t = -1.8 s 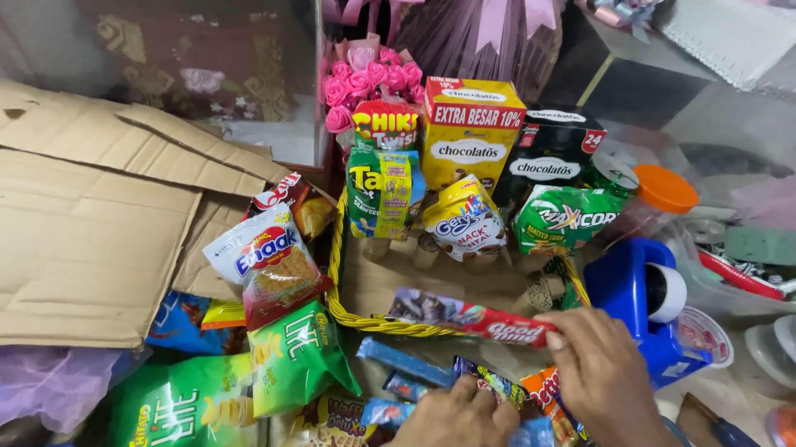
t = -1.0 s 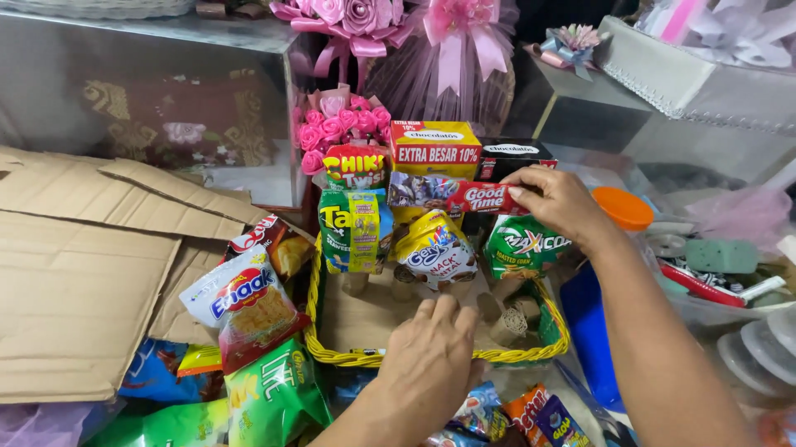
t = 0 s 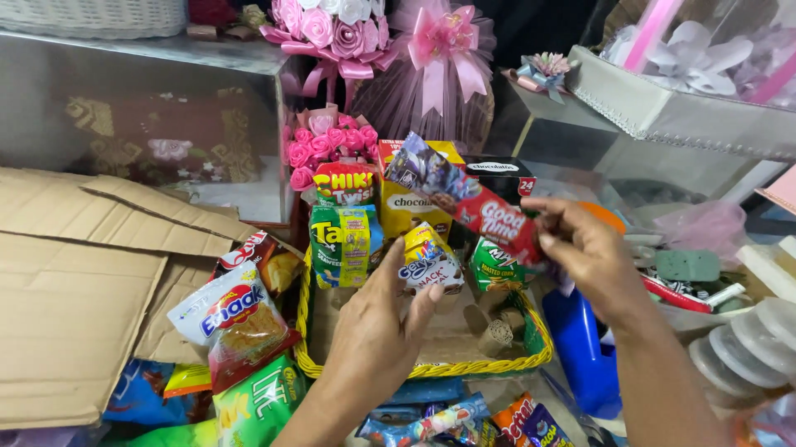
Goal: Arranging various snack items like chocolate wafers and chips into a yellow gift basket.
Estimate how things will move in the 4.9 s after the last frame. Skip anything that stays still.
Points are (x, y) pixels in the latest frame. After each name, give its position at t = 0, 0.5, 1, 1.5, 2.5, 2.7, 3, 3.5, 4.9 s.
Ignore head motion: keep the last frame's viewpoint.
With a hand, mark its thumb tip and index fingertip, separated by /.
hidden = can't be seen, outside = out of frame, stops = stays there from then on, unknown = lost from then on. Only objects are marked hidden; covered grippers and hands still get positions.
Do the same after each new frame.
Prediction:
red Good Time cookie pack: (479, 209) (453, 334) (494, 406) (503, 405) (496, 397) (494, 395) (492, 401) (492, 401) (479, 397)
left hand: (435, 292)/(402, 245) (417, 271)/(418, 259) (508, 353)/(492, 378) (508, 356)/(492, 376) (501, 342)/(504, 347) (495, 338)/(498, 344) (493, 338)/(496, 345) (470, 333)/(492, 342) (484, 338)/(495, 330)
right hand: (543, 242)/(523, 214) (513, 343)/(487, 315) (523, 326)/(522, 345) (518, 331)/(524, 358) (519, 337)/(506, 325) (517, 336)/(502, 329) (512, 338)/(501, 331) (514, 340)/(505, 333) (506, 329)/(515, 341)

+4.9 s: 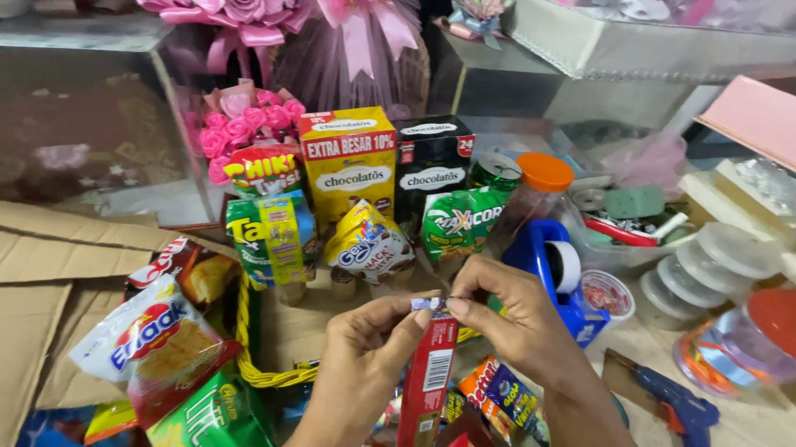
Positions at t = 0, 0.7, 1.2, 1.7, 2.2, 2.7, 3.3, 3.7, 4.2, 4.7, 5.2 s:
red Good Time cookie pack: (429, 375) (432, 375) (423, 361) (414, 361) (419, 366) (421, 366) (445, 392) (419, 409) (418, 410) (415, 423) (414, 421)
left hand: (428, 314)/(441, 302) (422, 309)/(436, 301) (415, 302)/(430, 294) (415, 297)/(430, 286) (420, 302)/(437, 290) (419, 303)/(434, 289) (424, 320)/(439, 315) (394, 346)/(401, 323) (398, 344)/(408, 323) (391, 329)/(395, 338) (388, 323)/(390, 337)
right hand: (449, 301)/(461, 311) (593, 299)/(579, 305) (599, 298)/(591, 297) (626, 319)/(622, 328) (614, 335)/(609, 336) (602, 336)/(606, 349) (620, 350)/(620, 369) (437, 360)/(449, 387) (414, 334)/(429, 363) (409, 348)/(421, 363) (410, 352)/(435, 336)

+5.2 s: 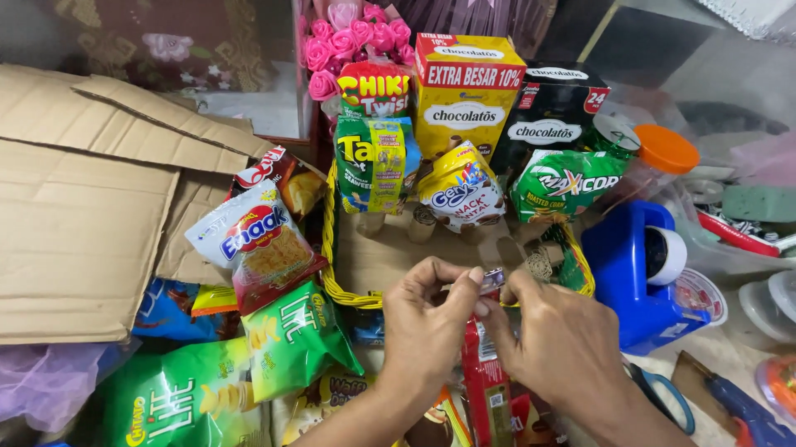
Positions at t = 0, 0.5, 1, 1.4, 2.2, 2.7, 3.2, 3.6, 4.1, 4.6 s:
red Good Time cookie pack: (486, 370) (484, 364) (479, 283) (574, 329) (504, 361) (496, 353) (488, 338) (481, 350) (480, 349) (489, 344)
left hand: (480, 273)/(479, 286) (478, 264)/(481, 261) (376, 213)/(379, 196) (552, 393)/(536, 318) (521, 303)/(519, 308) (525, 305)/(514, 301) (509, 291)/(507, 297) (488, 298)/(507, 295) (486, 279)/(514, 281) (507, 300)/(511, 281)
right hand: (489, 305)/(514, 296) (485, 300)/(493, 292) (556, 346)/(539, 324) (613, 325)/(581, 310) (533, 296)/(542, 313) (531, 294)/(538, 311) (530, 295)/(518, 294) (528, 295)/(519, 288) (548, 295)/(521, 286) (542, 290)/(515, 269)

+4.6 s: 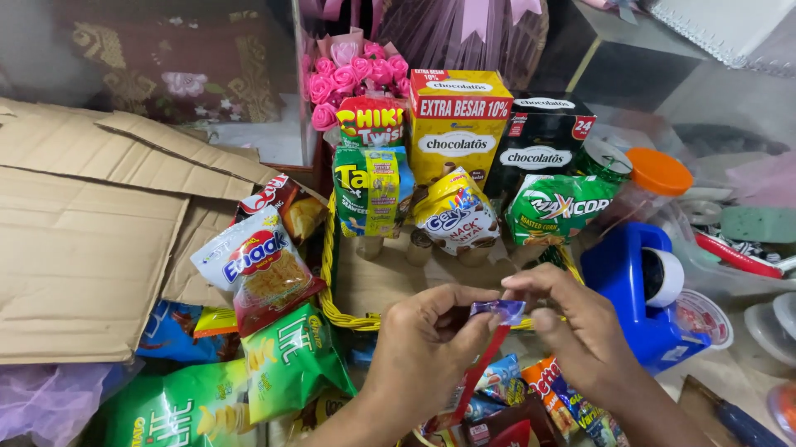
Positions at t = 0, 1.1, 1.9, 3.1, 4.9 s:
red Good Time cookie pack: (480, 363) (465, 354) (463, 353) (464, 355) (463, 269)
left hand: (497, 319)/(501, 300) (473, 312)/(474, 311) (470, 313)/(469, 310) (472, 313)/(473, 310) (452, 178)/(446, 173)
right hand: (531, 309)/(505, 288) (703, 307)/(699, 308) (682, 318)/(680, 319) (681, 348)/(674, 362) outside

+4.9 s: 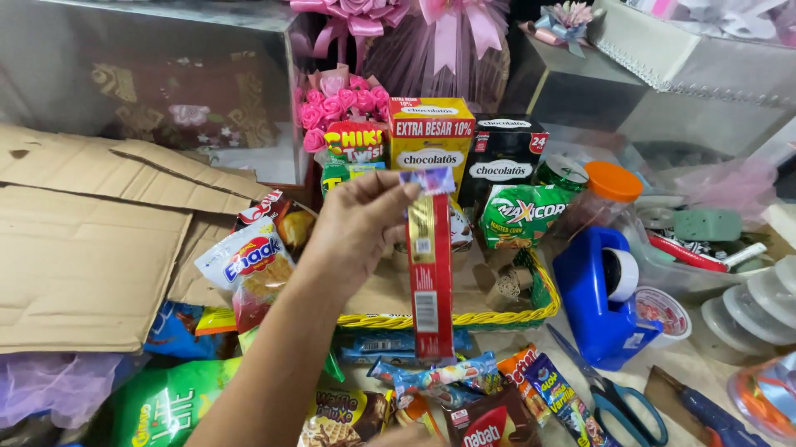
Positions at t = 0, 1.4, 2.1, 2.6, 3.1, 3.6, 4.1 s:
red Good Time cookie pack: (430, 267) (465, 295) (466, 307) (481, 318) (497, 323) (497, 316) (485, 320)
left hand: (416, 189)/(413, 186) (477, 293)/(475, 283) (475, 294)/(475, 292) (489, 307)/(486, 307) (502, 315)/(499, 316) (496, 309)/(493, 308) (505, 309)/(498, 306)
right hand: outside/(399, 436) (495, 297)/(483, 317) (493, 310)/(491, 327) (510, 318)/(519, 349) (524, 329)/(526, 352) (517, 328)/(521, 347) (505, 321)/(497, 314)

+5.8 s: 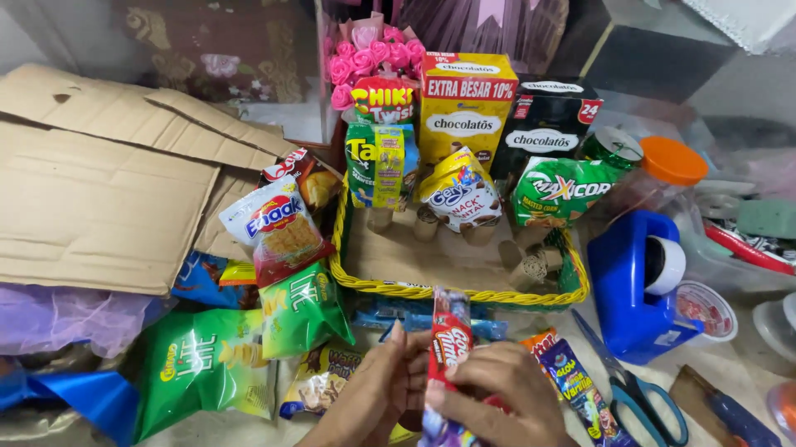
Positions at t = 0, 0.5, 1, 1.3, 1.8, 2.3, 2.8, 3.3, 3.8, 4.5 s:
red Good Time cookie pack: (449, 360) (403, 320) (412, 334) (444, 366) (462, 396) (467, 383) stops
yellow and white Gery snack bag: (459, 190) (459, 190) (459, 190) (459, 190) (459, 190) (487, 197) (489, 198) (502, 244) (513, 246) (504, 260)
left hand: (403, 327)/(455, 341) (401, 325)/(389, 305) (375, 324)/(375, 317) (394, 371)/(404, 369) (408, 403)/(397, 361) (471, 213)/(488, 161) (477, 213)/(486, 156) (495, 278)/(498, 206) (515, 276)/(498, 217) (503, 290)/(492, 223)
right hand: (437, 404)/(439, 381) (491, 362)/(472, 328) (471, 356)/(459, 338) (510, 370)/(488, 353) (529, 397)/(512, 387) (523, 375)/(512, 345) (550, 367)/(530, 333) (538, 294)/(550, 239) (536, 289)/(568, 232) (531, 301)/(558, 252)

